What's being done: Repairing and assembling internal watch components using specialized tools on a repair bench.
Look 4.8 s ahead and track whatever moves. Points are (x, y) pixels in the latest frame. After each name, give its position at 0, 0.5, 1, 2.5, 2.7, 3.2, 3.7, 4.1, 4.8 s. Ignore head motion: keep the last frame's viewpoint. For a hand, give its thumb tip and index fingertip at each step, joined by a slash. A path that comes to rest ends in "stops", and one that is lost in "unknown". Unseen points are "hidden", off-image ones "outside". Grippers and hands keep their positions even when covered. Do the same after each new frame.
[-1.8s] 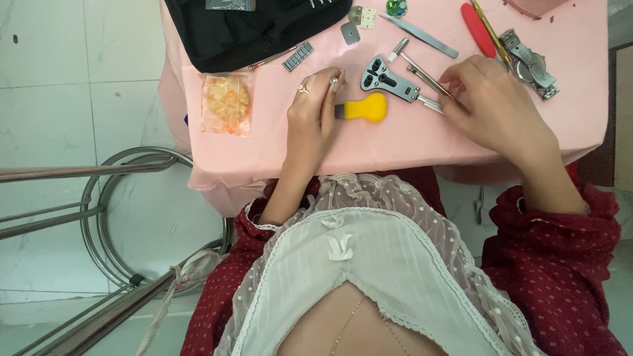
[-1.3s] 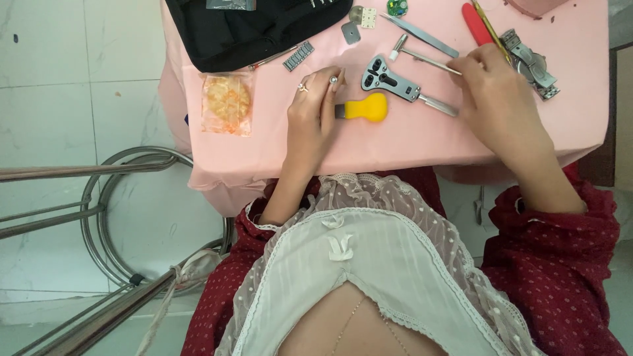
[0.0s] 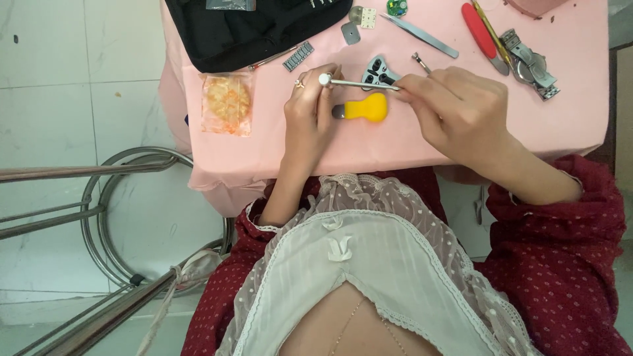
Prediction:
small watchmaker's hammer: (382, 87) (385, 79) (377, 90) (380, 93) (380, 93) (385, 91) (382, 97) (386, 107) (387, 100)
right hand: (400, 86)/(405, 85) (413, 81)/(410, 76) (398, 96)/(399, 84) (404, 98)/(401, 92) (403, 99)/(402, 93) (407, 98)/(407, 88) (410, 103)/(405, 96) (407, 115)/(405, 101) (405, 105)/(408, 100)

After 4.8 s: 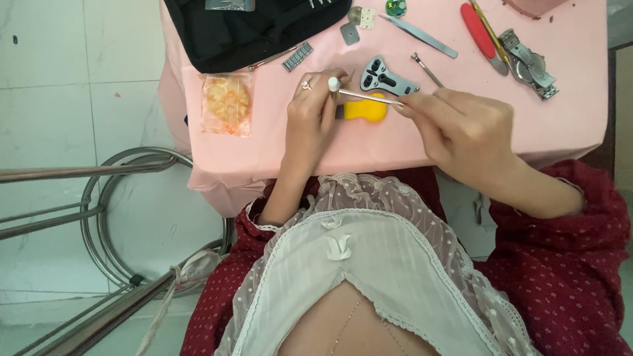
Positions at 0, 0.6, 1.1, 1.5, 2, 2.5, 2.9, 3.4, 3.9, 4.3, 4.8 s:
small watchmaker's hammer: (386, 101) (386, 96) (391, 94) (390, 96) (446, 65) (454, 79) stops
steel pin punch: hidden hidden hidden hidden (329, 87) (336, 89) (338, 74) (355, 47) (360, 54) (384, 27) hidden
left hand: (331, 89)/(344, 76) (335, 87)/(342, 75) (336, 87)/(345, 74) (333, 87)/(342, 76) (329, 86)/(339, 78) (332, 88)/(347, 75) (335, 90)/(331, 65) (309, 80)/(325, 58) (306, 80)/(322, 67) (320, 75)/(312, 57) (324, 44)/(332, 55)
right hand: (404, 105)/(407, 100) (406, 105)/(407, 94) (415, 102)/(414, 96) (410, 101)/(408, 98) (461, 67)/(457, 76) (354, 116)/(362, 82) (328, 74)/(332, 66) (349, 41)/(358, 45) (355, 41)/(370, 46) (384, 9)/(401, 31) (367, 22)/(367, 24)

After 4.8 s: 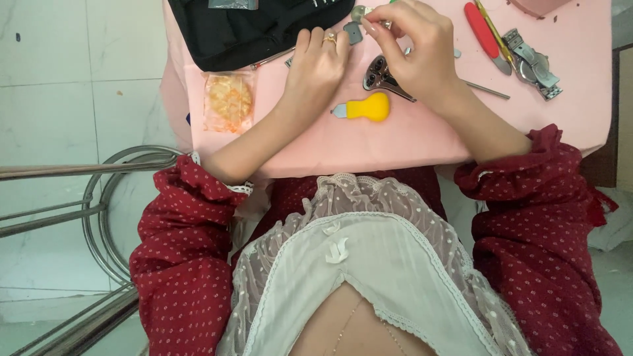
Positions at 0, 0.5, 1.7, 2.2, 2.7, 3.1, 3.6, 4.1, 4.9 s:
small metal watch band link: hidden hidden (365, 20) (360, 21) (355, 23) (362, 26) (358, 31) (361, 32) (366, 33)
left hand: (326, 44)/(334, 55) outside/(338, 27) (358, 15)/(353, 1) (358, 16)/(359, 48) (350, 7)/(368, 19) (357, 15)/(371, 28) (357, 17)/(371, 25) (365, 31)/(376, 33) (371, 45)/(364, 35)
right hand: (370, 22)/(370, 23) (343, 68)/(349, 53) (366, 19)/(374, 21) (371, 16)/(361, 22) (348, 38)/(360, 7) (349, 28)/(357, 17) (349, 27)/(363, 16) (353, 33)/(370, 18) (369, 23)/(371, 21)

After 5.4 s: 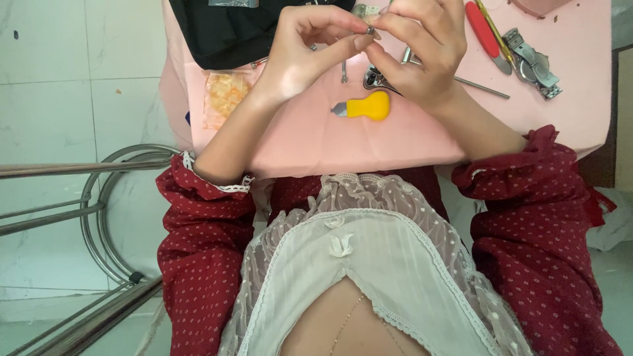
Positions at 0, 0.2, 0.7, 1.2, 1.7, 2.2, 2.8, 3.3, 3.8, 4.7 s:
small metal watch band link: (371, 32) (367, 36) (365, 39) (365, 48) (366, 51) (367, 47) (371, 42) (374, 38) hidden hidden
left hand: (367, 39)/(367, 32) (370, 41)/(368, 36) (370, 46)/(370, 45) (369, 60)/(361, 50) (364, 68)/(371, 44) (374, 53)/(364, 52) (372, 44)/(360, 52) (362, 44)/(371, 40) (366, 45)/(366, 45) (366, 60)/(352, 67)
right hand: (370, 26)/(377, 23) (370, 27)/(372, 26) (378, 28)/(369, 25) (365, 45)/(368, 39) (356, 64)/(373, 37) (369, 44)/(372, 39) (360, 44)/(371, 33) (368, 31)/(374, 25) (375, 32)/(369, 22) (354, 59)/(366, 53)

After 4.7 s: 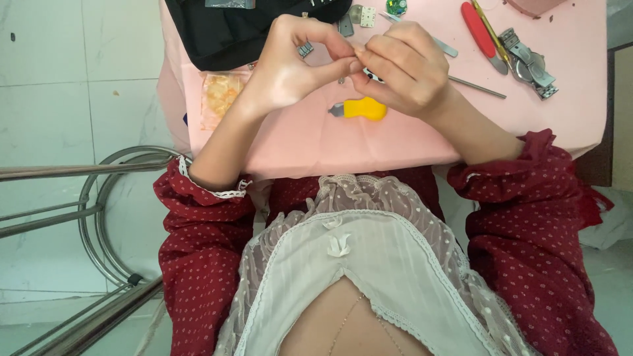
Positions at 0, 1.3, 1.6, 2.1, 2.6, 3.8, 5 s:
small metal watch band link: hidden hidden (355, 53) (360, 39) hidden hidden hidden
left hand: (364, 60)/(349, 67) (358, 56)/(354, 52) (355, 57)/(349, 60) (365, 49)/(367, 47) (360, 76)/(361, 74) (356, 71)/(355, 76) (367, 46)/(359, 45)
right hand: (351, 60)/(363, 53) (352, 52)/(355, 40) (355, 56)/(360, 49) (362, 47)/(361, 38) (350, 73)/(375, 75) (354, 75)/(368, 71) (362, 49)/(377, 61)

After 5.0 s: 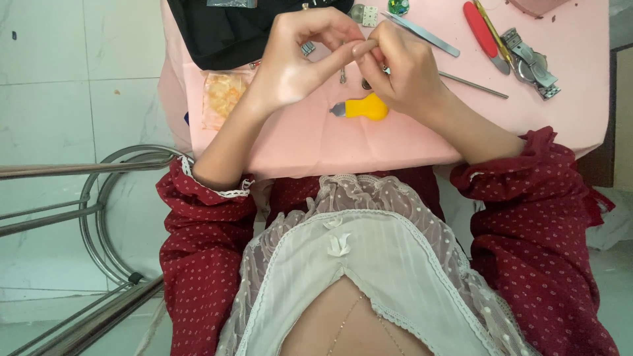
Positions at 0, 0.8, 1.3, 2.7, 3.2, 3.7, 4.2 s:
left hand: (369, 46)/(360, 44) (366, 26)/(355, 36) (359, 17)/(360, 8) (361, 38)/(372, 34) (357, 41)/(367, 35) (356, 39)/(362, 41) (356, 40)/(356, 51)
right hand: (364, 48)/(378, 60) (373, 45)/(357, 46) (374, 23)/(369, 46) (384, 40)/(371, 60) (386, 43)/(368, 47) (384, 55)/(370, 50) (383, 52)/(370, 54)

